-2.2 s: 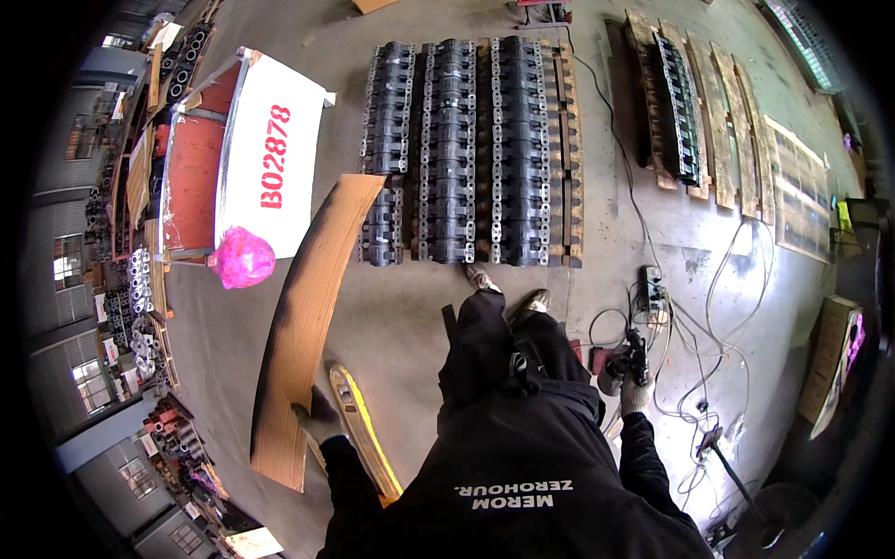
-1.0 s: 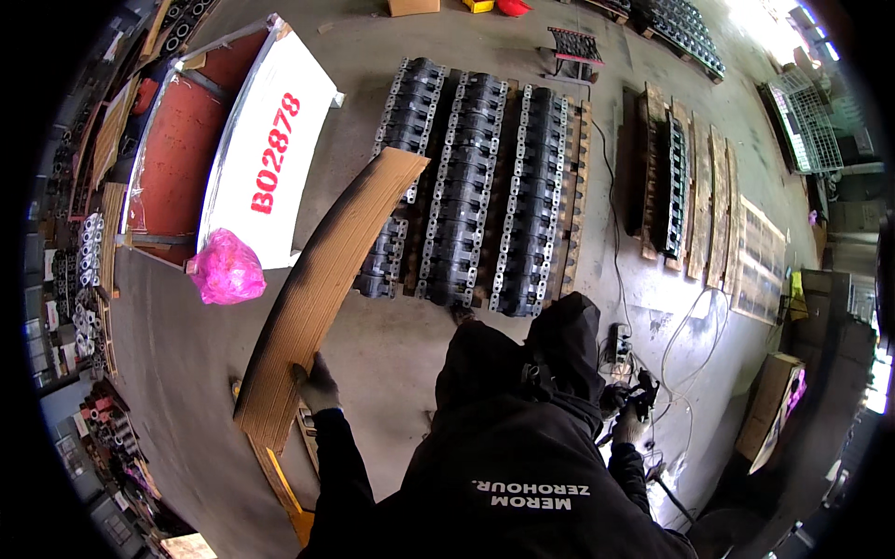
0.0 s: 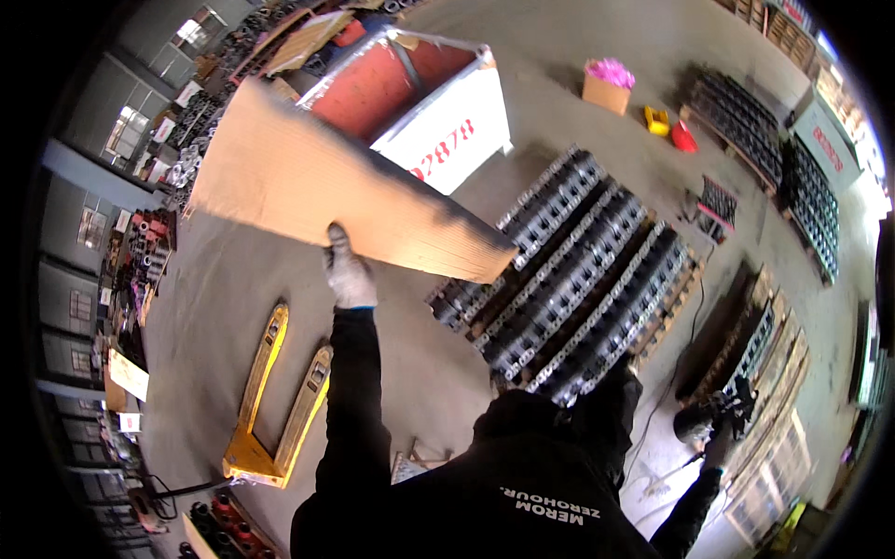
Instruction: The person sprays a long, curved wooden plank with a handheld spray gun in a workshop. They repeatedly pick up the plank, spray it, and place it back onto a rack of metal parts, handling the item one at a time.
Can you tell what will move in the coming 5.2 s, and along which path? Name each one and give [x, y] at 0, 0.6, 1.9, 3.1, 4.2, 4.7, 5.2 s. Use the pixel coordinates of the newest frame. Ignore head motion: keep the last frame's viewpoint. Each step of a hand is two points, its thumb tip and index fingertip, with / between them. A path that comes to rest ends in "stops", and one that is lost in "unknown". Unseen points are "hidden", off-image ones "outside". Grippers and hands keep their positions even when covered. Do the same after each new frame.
long brown cardboard strip: [336, 189] [466, 217] [379, 85] [586, 260] [552, 226] [557, 229] [552, 234]
black spray gun: [717, 414] [776, 317] [757, 278] [813, 211] [707, 258] [679, 250] [671, 254]
left hand: [328, 233]/[336, 222] [524, 222]/[515, 202] [368, 125]/[363, 114] [453, 286]/[445, 274] [520, 248]/[514, 238] [527, 248]/[521, 240] [526, 249]/[521, 243]
right hand: [726, 417]/[729, 406] [781, 320]/[784, 297] [754, 283]/[769, 265] [796, 221]/[797, 217] [718, 259]/[717, 257] [686, 248]/[685, 249] [677, 246]/[677, 250]

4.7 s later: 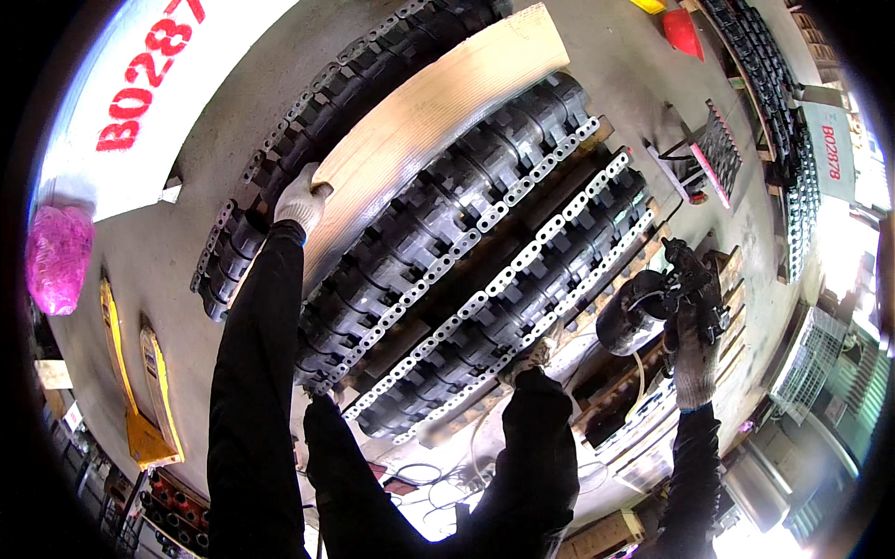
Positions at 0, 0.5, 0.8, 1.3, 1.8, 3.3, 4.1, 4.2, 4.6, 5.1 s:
black spray gun: [668, 296] [644, 288] [635, 270] [630, 222] [625, 173] [602, 185] [601, 183] [598, 188] [593, 193] [617, 188]
right hand: [686, 307]/[682, 301] [668, 281]/[661, 284] [658, 269]/[650, 271] [645, 211]/[635, 208] [633, 153]/[631, 153] [605, 182]/[609, 179] [599, 181]/[605, 176] [597, 183]/[603, 178] [593, 192]/[599, 183] [615, 183]/[619, 180]

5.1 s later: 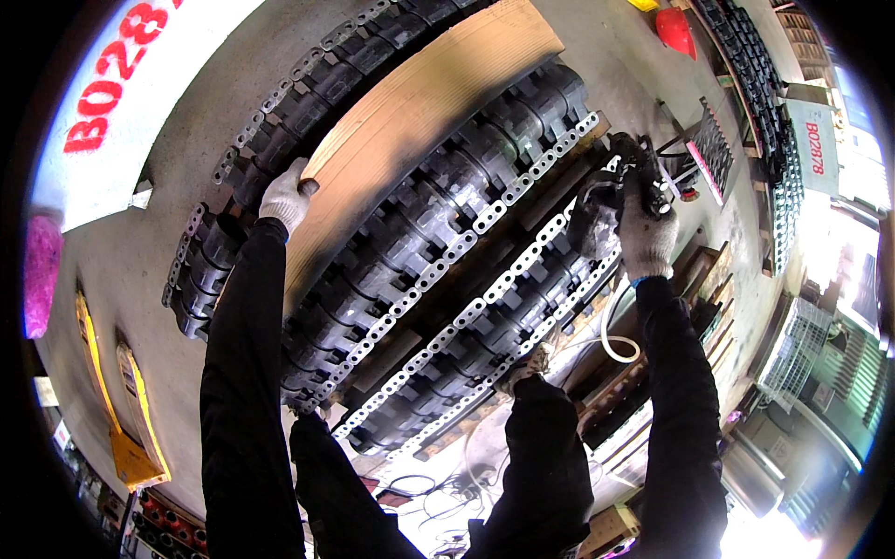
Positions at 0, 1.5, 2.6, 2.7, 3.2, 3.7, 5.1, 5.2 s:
black spray gun: [626, 186] [600, 209] [575, 253] [600, 228] [571, 261] [570, 263] [529, 272] [511, 288]
right hand: [626, 181]/[628, 177] [597, 215]/[598, 202] [578, 257]/[577, 244] [599, 232]/[600, 220] [566, 271]/[570, 253] [566, 276]/[567, 259] [528, 289]/[527, 273] [511, 304]/[516, 285]

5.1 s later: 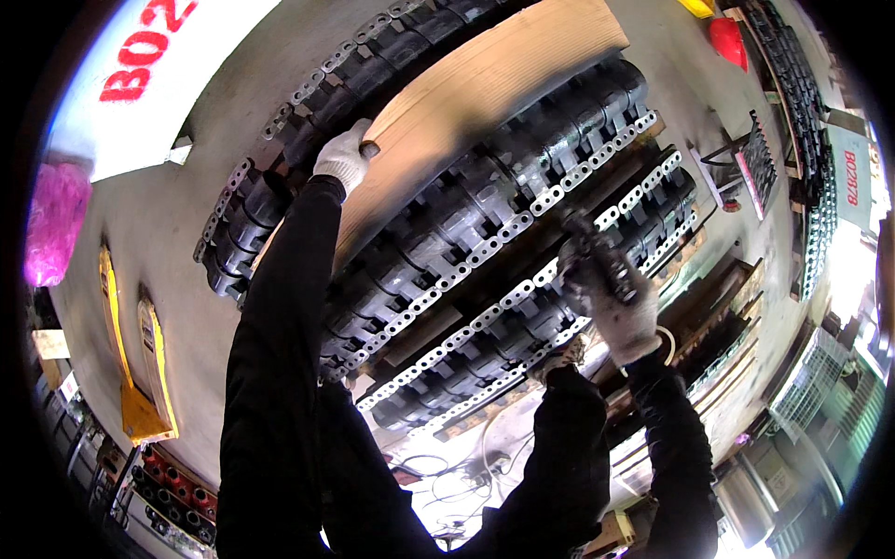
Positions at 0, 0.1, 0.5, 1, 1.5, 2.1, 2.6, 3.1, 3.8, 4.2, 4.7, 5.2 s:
black spray gun: [592, 257] [573, 271] [601, 249] [557, 283] [540, 317] [566, 308] [598, 281] [554, 313] [497, 335] [526, 313] [519, 324] [466, 371]
right hand: [589, 273]/[588, 258] [571, 286]/[576, 269] [594, 259]/[601, 243] [547, 296]/[557, 279] [538, 335]/[549, 314] [559, 321]/[571, 308] [594, 295]/[602, 284] [546, 334]/[554, 320] [496, 357]/[505, 338] [518, 329]/[528, 314] [507, 335]/[518, 323] [462, 383]/[472, 362]

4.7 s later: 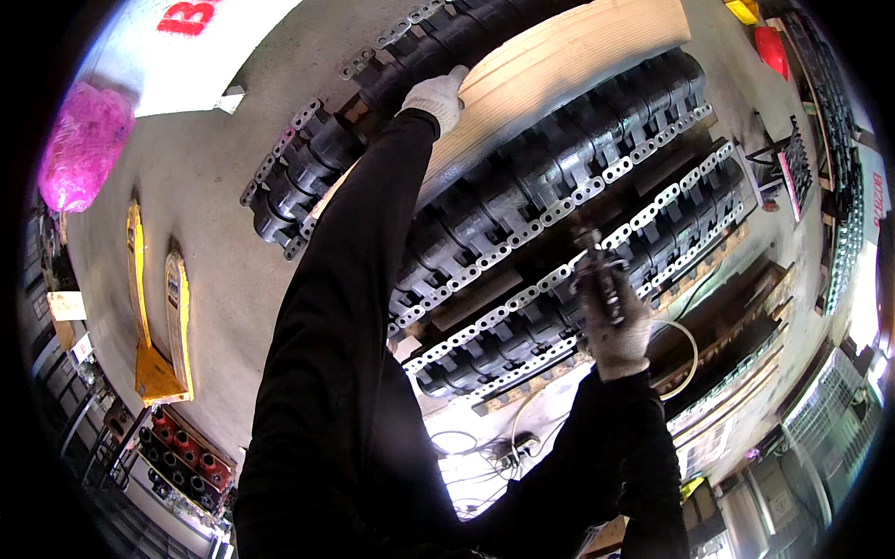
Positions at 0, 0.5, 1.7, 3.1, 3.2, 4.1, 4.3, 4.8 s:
long brown cardboard strip: [517, 84] [519, 84] [344, 173] [372, 199] [370, 200] [368, 200] [364, 202] [359, 205]
black spray gun: [600, 277] [543, 323] [478, 475] [430, 425] [434, 416] [451, 369] [421, 382] [426, 389]
left hand: [458, 100]/[460, 78] [460, 101]/[463, 78] [269, 247]/[268, 222] [314, 236]/[315, 212] stops
right hand: [588, 287]/[598, 276] [538, 335]/[550, 313] [472, 485]/[490, 475] [427, 438]/[444, 428] [432, 424]/[448, 415] [442, 375]/[455, 363] [414, 393]/[433, 379] [417, 396]/[432, 386]

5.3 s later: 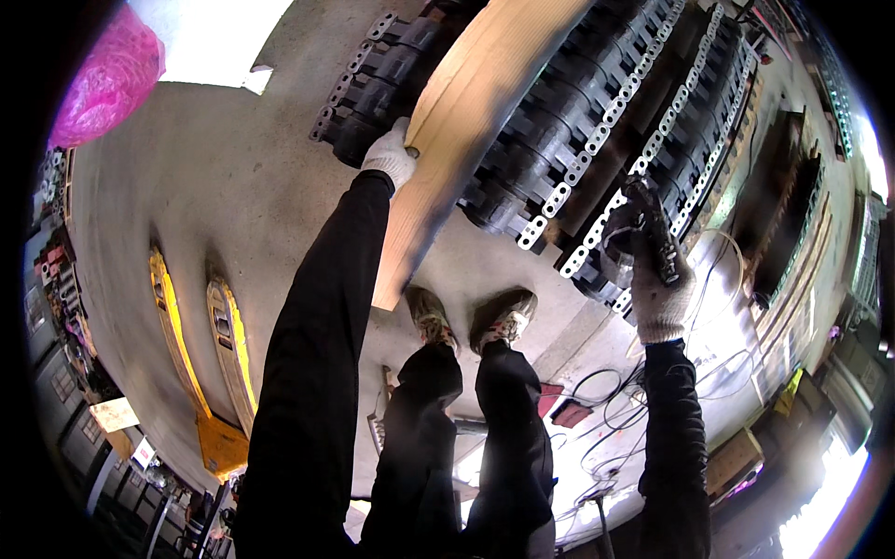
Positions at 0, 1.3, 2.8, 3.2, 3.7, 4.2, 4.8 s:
black spray gun: [642, 226] [656, 225] [548, 311] [578, 305] [599, 288] [571, 304] [596, 277]
right hand: [638, 244]/[644, 226] [652, 238]/[656, 224] [545, 332]/[558, 310] [571, 322]/[585, 303] [592, 302]/[606, 288] [565, 319]/[578, 304] [595, 288]/[608, 273]

